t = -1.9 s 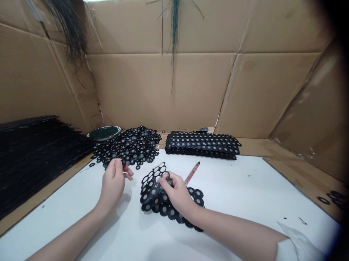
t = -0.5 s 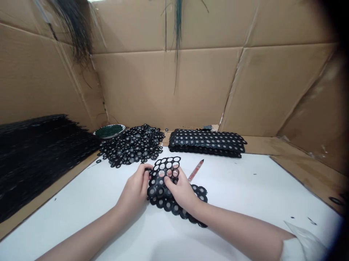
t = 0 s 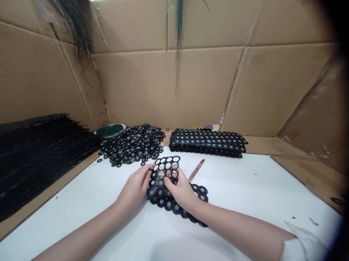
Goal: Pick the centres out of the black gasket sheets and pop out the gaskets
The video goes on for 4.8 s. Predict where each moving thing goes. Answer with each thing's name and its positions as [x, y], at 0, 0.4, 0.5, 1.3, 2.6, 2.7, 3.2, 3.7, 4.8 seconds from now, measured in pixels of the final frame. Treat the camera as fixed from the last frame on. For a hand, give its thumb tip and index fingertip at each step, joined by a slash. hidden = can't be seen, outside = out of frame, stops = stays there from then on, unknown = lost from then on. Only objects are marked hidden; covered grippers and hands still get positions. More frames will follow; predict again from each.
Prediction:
black perforated gasket sheet: [168, 194] [169, 195] [168, 196] [168, 195] [169, 195] [171, 195] [169, 194] [166, 192] [172, 205]
left hand: [152, 172]/[157, 167] [156, 174]/[162, 174] [145, 165]/[151, 167] [151, 166]/[153, 169] [140, 164]/[143, 159] [153, 176]/[158, 175] [156, 174]/[159, 177] [131, 161]/[134, 157] [158, 180]/[162, 176]
right hand: [165, 177]/[168, 173] [164, 178]/[167, 174] [165, 179]/[168, 174] [166, 177]/[167, 175] [167, 175]/[169, 173] [166, 175]/[169, 173] [161, 188]/[160, 172] [163, 178]/[160, 173] [161, 186]/[159, 189]

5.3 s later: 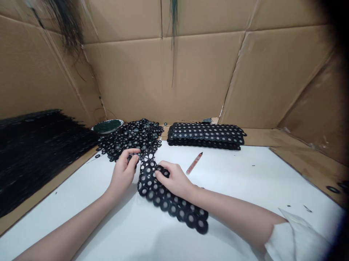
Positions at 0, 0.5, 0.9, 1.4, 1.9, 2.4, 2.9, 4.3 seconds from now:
black perforated gasket sheet: [165, 194] [170, 208] [172, 209] [172, 209] [172, 210] [172, 210] [173, 208] [177, 207]
left hand: [138, 155]/[141, 153] [124, 152]/[127, 151] [153, 170]/[155, 170] [148, 163]/[152, 168] [153, 169]/[155, 175] [145, 160]/[147, 167] [152, 170]/[150, 175] [160, 174]/[159, 175]
right hand: [159, 172]/[160, 178] [158, 176]/[162, 181] [156, 177]/[157, 182] [158, 175]/[160, 180] [157, 172]/[154, 177] [152, 182]/[154, 179] [158, 175]/[156, 172] [160, 174]/[166, 168]

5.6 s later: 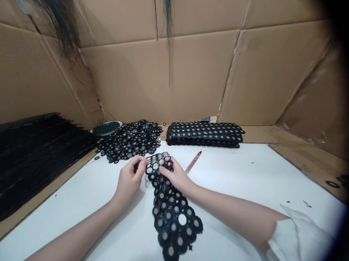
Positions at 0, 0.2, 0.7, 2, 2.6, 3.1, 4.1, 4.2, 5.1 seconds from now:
black perforated gasket sheet: [171, 204] [170, 204] [170, 204] [159, 203] [157, 206] [157, 206] [156, 208] [157, 208] [154, 203]
handful of black ring gaskets: [136, 167] [144, 174] [145, 172] [135, 165] [132, 170] hidden hidden hidden [116, 148]
left hand: [143, 162]/[145, 166] [153, 173]/[152, 176] [157, 170]/[154, 175] [147, 162]/[145, 170] [142, 165]/[146, 165] [153, 173]/[153, 171] [154, 174]/[155, 174] [155, 175]/[154, 175] [121, 140]/[124, 144]
right hand: [160, 167]/[163, 163] [162, 166]/[163, 163] [163, 165]/[163, 163] [156, 171]/[156, 165] [159, 164]/[154, 170] [157, 169]/[154, 175] [154, 177]/[154, 183] [154, 177]/[154, 184] [155, 170]/[161, 178]

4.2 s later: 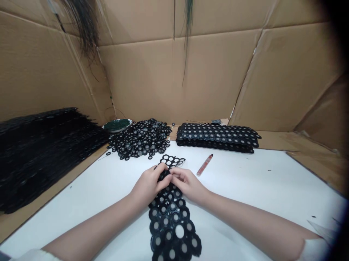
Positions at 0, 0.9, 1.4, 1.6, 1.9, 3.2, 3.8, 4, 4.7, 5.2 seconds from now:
black perforated gasket sheet: [171, 209] [169, 203] [163, 182] [162, 179] [164, 185] [175, 194] [173, 194] [173, 194] [170, 195] [167, 196]
left hand: [168, 175]/[167, 175] [133, 137]/[136, 141] [153, 113]/[152, 113] [152, 115]/[151, 114] unknown
right hand: [169, 176]/[168, 184] [169, 170]/[175, 179] [168, 170]/[174, 179] [167, 170]/[173, 178] [168, 169]/[173, 178] [182, 159]/[179, 162] [173, 167]/[169, 165] [172, 167]/[169, 169] [170, 169]/[171, 172] [169, 172]/[168, 174]

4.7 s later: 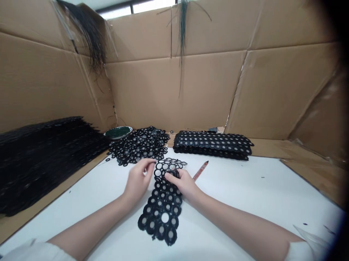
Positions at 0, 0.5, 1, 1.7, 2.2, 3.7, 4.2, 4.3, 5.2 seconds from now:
black perforated gasket sheet: [164, 199] [161, 200] [162, 205] [161, 203] [162, 205] [170, 202] [170, 204] [167, 203] [161, 202]
left hand: [150, 164]/[154, 163] [145, 161]/[149, 166] [160, 176]/[165, 173] [140, 158]/[144, 159] [162, 179]/[167, 172] [162, 178]/[161, 178] [163, 178]/[164, 179] [163, 178]/[163, 179] [158, 175]/[160, 174]
right hand: [165, 173]/[166, 177] [164, 177]/[163, 179] [163, 177]/[164, 179] [164, 180]/[162, 178] [162, 185]/[161, 189] [164, 177]/[165, 177] [165, 175]/[167, 174] [163, 178]/[166, 174] [162, 181]/[164, 183]

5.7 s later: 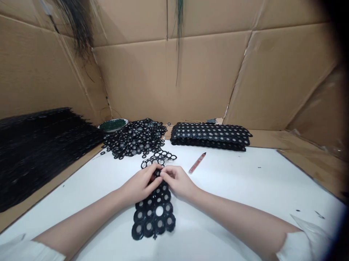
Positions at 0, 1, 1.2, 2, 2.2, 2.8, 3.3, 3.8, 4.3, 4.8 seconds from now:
black perforated gasket sheet: [155, 196] [163, 196] [164, 189] [164, 191] [168, 185] [166, 186] [165, 187] stops
left hand: [161, 175]/[165, 172] [150, 165]/[152, 164] [151, 167]/[152, 168] [152, 160]/[152, 166] [138, 153]/[142, 152] [161, 169]/[160, 166] [156, 169]/[160, 170] [150, 168]/[154, 164] [156, 170]/[159, 170] [148, 165]/[150, 159]
right hand: [160, 173]/[160, 180] [159, 180]/[161, 180] [161, 174]/[162, 174] [161, 170]/[160, 171] [163, 169]/[166, 168] [163, 169]/[163, 165] [160, 172]/[159, 168] [164, 173]/[164, 171] [163, 173]/[163, 172] [167, 171]/[166, 169]

